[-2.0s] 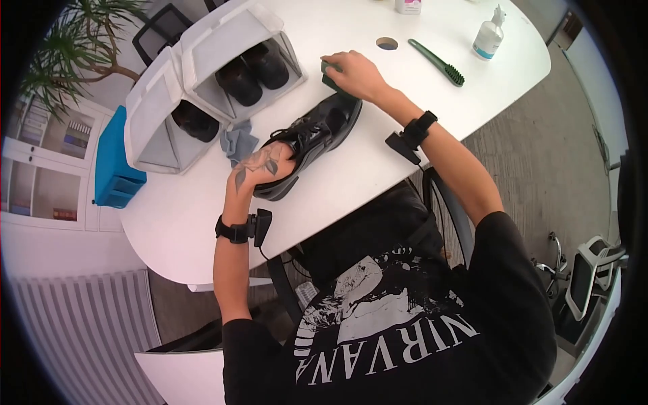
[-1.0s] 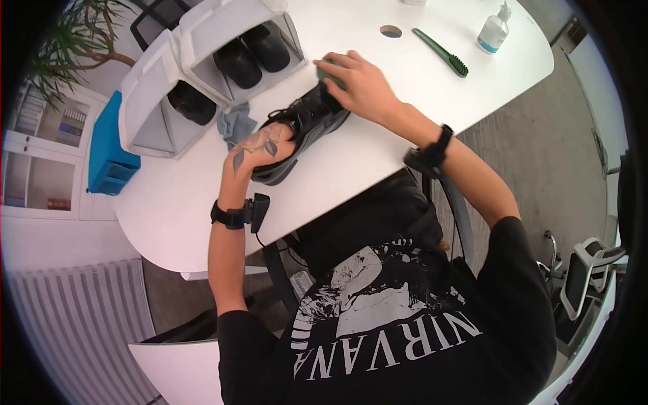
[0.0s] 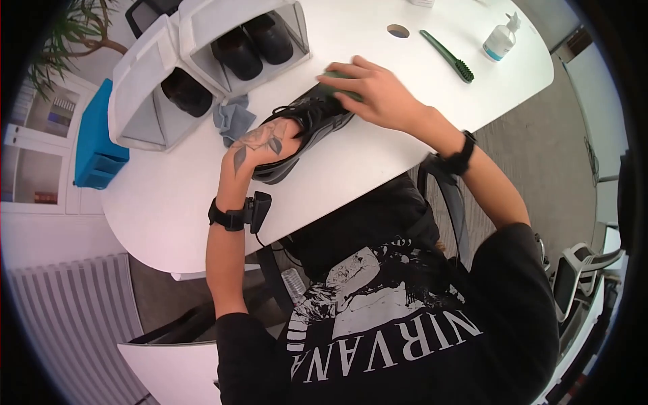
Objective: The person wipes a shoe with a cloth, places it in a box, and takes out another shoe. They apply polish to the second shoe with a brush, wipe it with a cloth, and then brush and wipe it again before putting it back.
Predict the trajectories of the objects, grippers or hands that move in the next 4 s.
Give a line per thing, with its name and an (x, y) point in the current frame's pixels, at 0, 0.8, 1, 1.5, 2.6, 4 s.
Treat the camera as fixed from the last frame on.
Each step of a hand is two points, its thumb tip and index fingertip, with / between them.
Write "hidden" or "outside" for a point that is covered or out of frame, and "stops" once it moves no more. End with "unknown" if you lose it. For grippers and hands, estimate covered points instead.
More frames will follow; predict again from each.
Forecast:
green oval shoe brush: (338, 84) (305, 82) (295, 86) (298, 87) (352, 57) (344, 90)
left hand: (257, 148)/(261, 136) (254, 147)/(258, 136) (253, 147)/(255, 137) (251, 144)/(254, 135) (251, 141)/(254, 134) (281, 137)/(275, 134)
right hand: (335, 94)/(318, 78) (302, 87)/(289, 82) (297, 89)/(283, 84) (302, 88)/(287, 80) (349, 50)/(344, 38) (340, 102)/(326, 84)

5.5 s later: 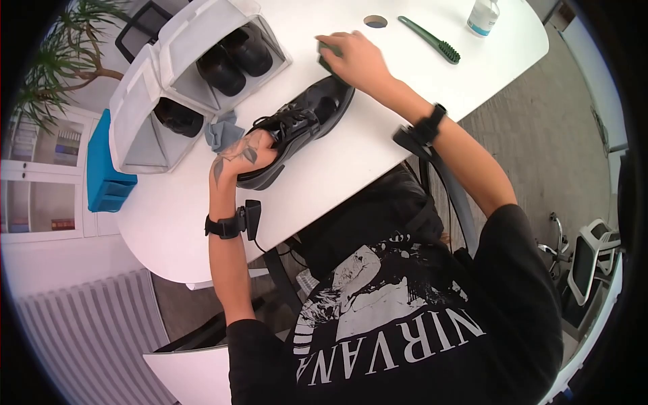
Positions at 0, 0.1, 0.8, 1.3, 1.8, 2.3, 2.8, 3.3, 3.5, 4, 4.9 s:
black lace-up leather shoe: (299, 127) (296, 127) (295, 129) (291, 127) (285, 126) (284, 123) (291, 146) (289, 179) (291, 144) (295, 159) (291, 149)
green oval shoe brush: (331, 57) (355, 79) (357, 76) (361, 83) (340, 94) (328, 74) (312, 91) (238, 177) (290, 102) (262, 144) (269, 120)
left hand: (269, 150)/(263, 148) (267, 149)/(261, 148) (263, 149)/(257, 148) (269, 148)/(264, 147) (269, 147)/(265, 149) (291, 154)/(266, 149) (272, 132)/(288, 130) (256, 114)/(281, 115) (264, 117)/(288, 125) stops
right hand: (328, 54)/(323, 46) (348, 63)/(340, 50) (351, 61)/(347, 51) (352, 67)/(347, 55) (336, 79)/(332, 59) (330, 83)/(323, 49) (319, 102)/(288, 72) (248, 185)/(219, 169) (296, 119)/(267, 96) (274, 150)/(242, 135) (272, 140)/(244, 122)

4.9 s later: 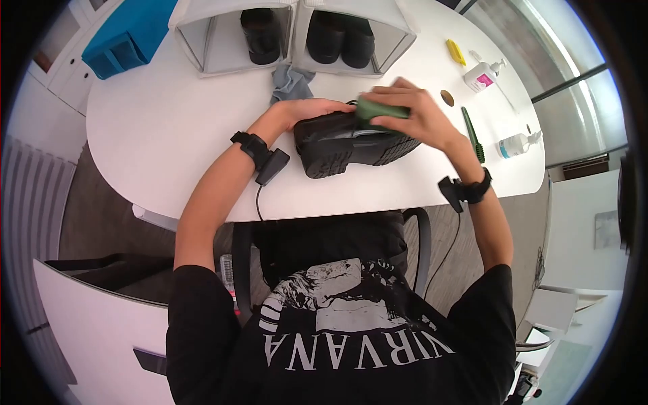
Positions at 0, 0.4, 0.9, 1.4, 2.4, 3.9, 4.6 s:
black lace-up leather shoe: (350, 142) (345, 148) (328, 169) (342, 150) (335, 150) (360, 141) (357, 141)
green oval shoe brush: (382, 112) (366, 120) (318, 142) (361, 123) (367, 132) (435, 119) (431, 121)
left hand: (352, 106)/(354, 122) (347, 107)/(352, 121) (324, 112)/(331, 112) (341, 106)/(346, 117) (345, 111)/(348, 123) stops
right hand: (370, 127)/(358, 96) (362, 135)/(348, 104) (326, 156)/(306, 128) (365, 136)/(354, 109) (364, 144)/(350, 120) (426, 122)/(422, 99) (423, 126)/(421, 101)

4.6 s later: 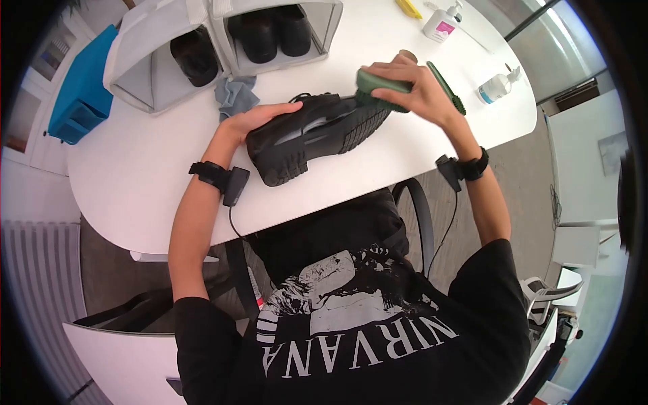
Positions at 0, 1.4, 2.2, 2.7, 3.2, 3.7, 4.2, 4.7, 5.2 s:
black lace-up leather shoe: (314, 133) (303, 114) (304, 113) (305, 114) (308, 115) (311, 118) (334, 120) (329, 135) (330, 131)
green oval shoe brush: (383, 89) (372, 94) (359, 77) (363, 87) (370, 94) (353, 84) (389, 101) (274, 88) (256, 85)
left hand: (296, 102)/(306, 117) (292, 151)/(263, 132) (305, 141)/(268, 129) (300, 141)/(263, 125) (307, 135)/(277, 123) (330, 113)/(294, 121) (338, 156)/(338, 128) (332, 145)/(323, 126) (334, 144)/(325, 121)
right hand: (374, 97)/(365, 71) (368, 98)/(366, 71) (359, 74)/(356, 58) (359, 76)/(352, 66) (367, 82)/(359, 70) (354, 89)/(346, 68) (388, 102)/(371, 71) (284, 103)/(256, 85) (259, 97)/(239, 82)

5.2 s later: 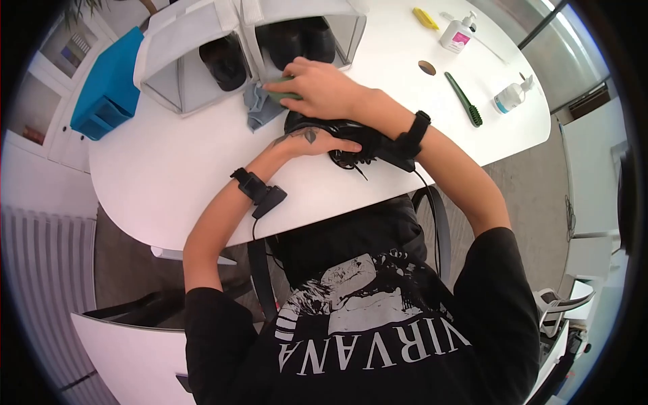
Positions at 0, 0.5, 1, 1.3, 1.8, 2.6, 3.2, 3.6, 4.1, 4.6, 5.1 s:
green oval shoe brush: (286, 91) (430, 136) (416, 112) (442, 141) (400, 110) (288, 104) (304, 109) (292, 110) (292, 104) (275, 105) (271, 108)
left hand: (359, 151)/(349, 129) (355, 152)/(344, 143) (358, 150)/(357, 131) (356, 151)/(355, 134) (358, 148)/(360, 125) (359, 152)/(340, 139) (361, 156)/(338, 144) (360, 157)/(345, 130) (356, 157)/(341, 138) (355, 156)/(345, 132) (358, 156)/(350, 137)
right hand: (288, 103)/(270, 87) (427, 141)/(413, 111) (411, 122)/(402, 93) (433, 148)/(432, 117) (394, 124)/(379, 94) (291, 118)/(266, 102) (311, 121)/(281, 107) (301, 121)/(274, 108) (300, 116)/(273, 103) (283, 116)/(258, 106) (279, 118)/(258, 110)

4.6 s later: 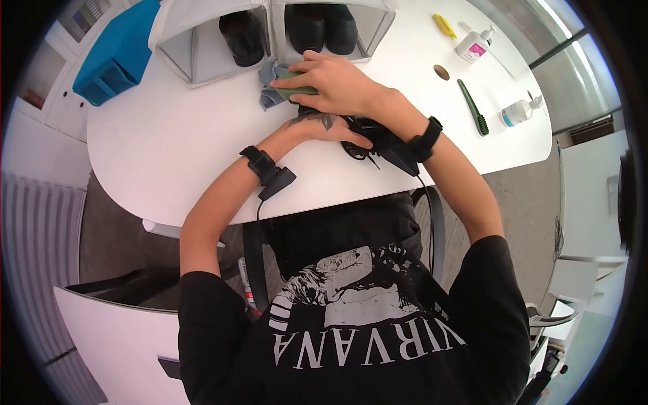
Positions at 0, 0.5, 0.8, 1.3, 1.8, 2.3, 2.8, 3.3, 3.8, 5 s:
black lace-up leather shoe: (364, 131) (360, 126) (367, 130) (362, 130) (367, 116) (382, 100) (379, 100) (383, 100) (378, 101) (375, 98)
green oval shoe brush: (296, 85) (290, 88) (338, 89) (330, 77) (424, 119) (427, 106) (425, 102) (438, 98) (439, 109) (418, 102)
left hand: (366, 147)/(357, 123) (371, 147)/(362, 128) (371, 146)/(352, 134) (367, 149)/(351, 135) (379, 145)/(383, 126) (382, 117)/(352, 109) (380, 116)/(353, 107) (381, 116)/(352, 104) (370, 114)/(362, 107) (384, 118)/(354, 108)
right hand: (303, 97)/(278, 84) (297, 98)/(276, 88) (344, 102)/(319, 85) (335, 92)/(315, 70) (418, 133)/(414, 104) (418, 107)/(422, 87) (417, 103)/(420, 84) (433, 97)/(437, 81) (440, 98)/(444, 85) (415, 99)/(417, 83)

